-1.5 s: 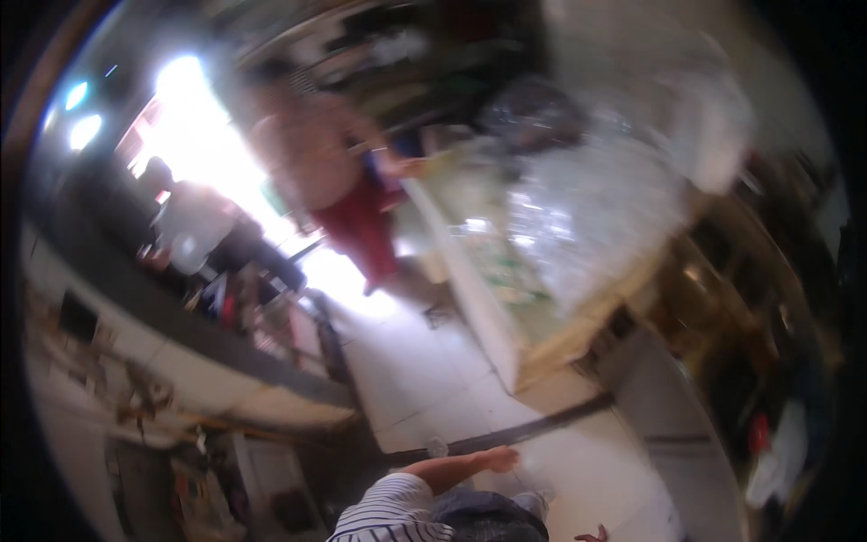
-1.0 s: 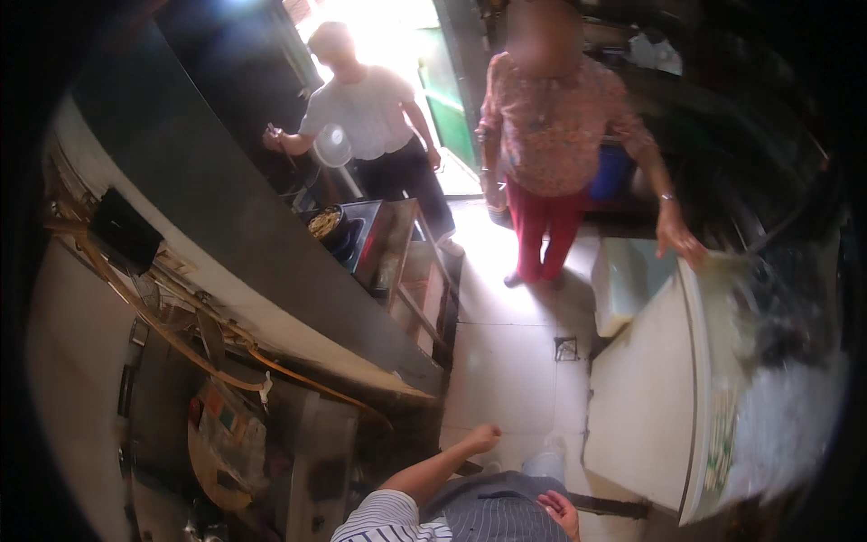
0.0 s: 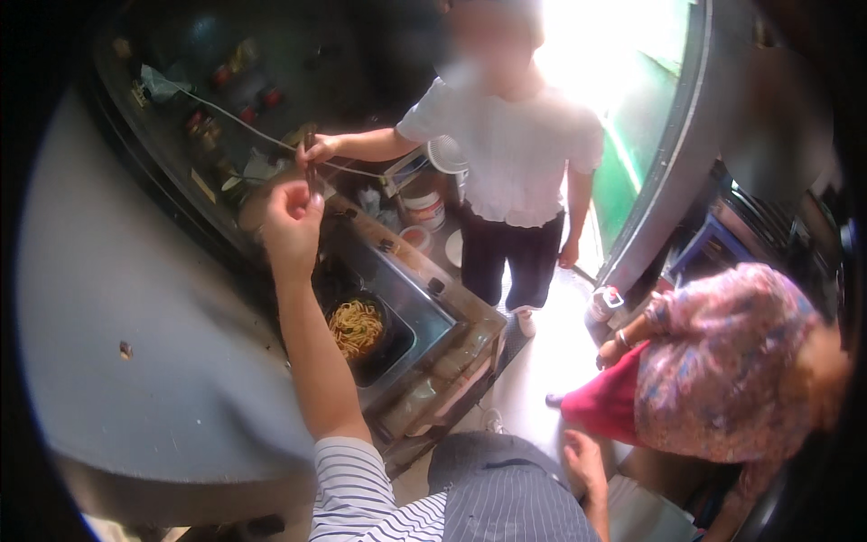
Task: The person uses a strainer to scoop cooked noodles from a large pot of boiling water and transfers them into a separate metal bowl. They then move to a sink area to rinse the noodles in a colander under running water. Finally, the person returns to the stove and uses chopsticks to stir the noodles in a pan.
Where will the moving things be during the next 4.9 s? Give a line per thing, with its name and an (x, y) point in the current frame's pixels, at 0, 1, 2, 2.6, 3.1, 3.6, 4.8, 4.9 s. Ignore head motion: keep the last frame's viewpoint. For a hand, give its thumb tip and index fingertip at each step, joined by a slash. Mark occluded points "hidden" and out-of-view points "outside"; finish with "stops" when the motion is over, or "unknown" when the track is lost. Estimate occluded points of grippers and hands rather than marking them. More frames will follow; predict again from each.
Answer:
long brown wooden chopsticks: (310, 169) hidden (403, 257) (375, 210) (354, 310) (340, 396) (401, 306) (406, 299)
left hand: (313, 201)/(301, 192) (247, 179)/(213, 184) (388, 273)/(381, 271) (372, 220)/(368, 223) (347, 311)/(353, 325) (316, 400)/(333, 407) (407, 310)/(412, 311) (418, 301)/(422, 299)
right hand: (569, 447)/(569, 432) (556, 294)/(547, 294) (560, 304)/(550, 303) (554, 271)/(546, 274) (529, 284)/(526, 288) (546, 284)/(543, 288) (554, 269)/(551, 275) (553, 269)/(551, 275)

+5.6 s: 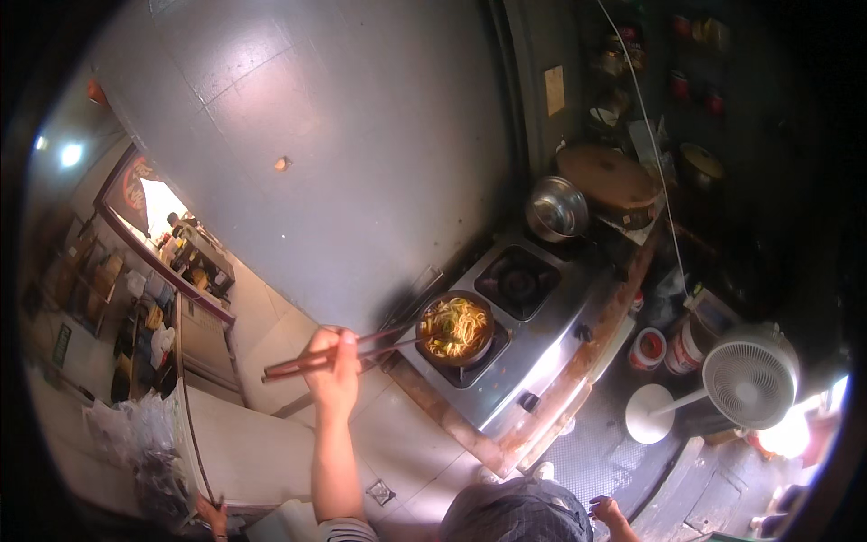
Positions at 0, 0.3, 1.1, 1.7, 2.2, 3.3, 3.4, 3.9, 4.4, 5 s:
long brown wooden chopsticks: (345, 354) (364, 354) (437, 362) (406, 363) (369, 335) (371, 332) (394, 337) (357, 348) (330, 375) (428, 403)
left hand: (348, 333)/(349, 347) (347, 342)/(345, 350) (461, 374)/(455, 382) (419, 371)/(415, 372) (368, 320)/(367, 339) (387, 317)/(385, 329) (410, 325)/(405, 335) (361, 330)/(359, 345) (337, 353)/(340, 365) (434, 380)/(429, 366)
right hand: (593, 509)/(589, 504) (589, 509)/(586, 502) (580, 507)/(581, 501) (568, 509)/(575, 504) (574, 504)/(575, 497) (566, 507)/(571, 504) stops

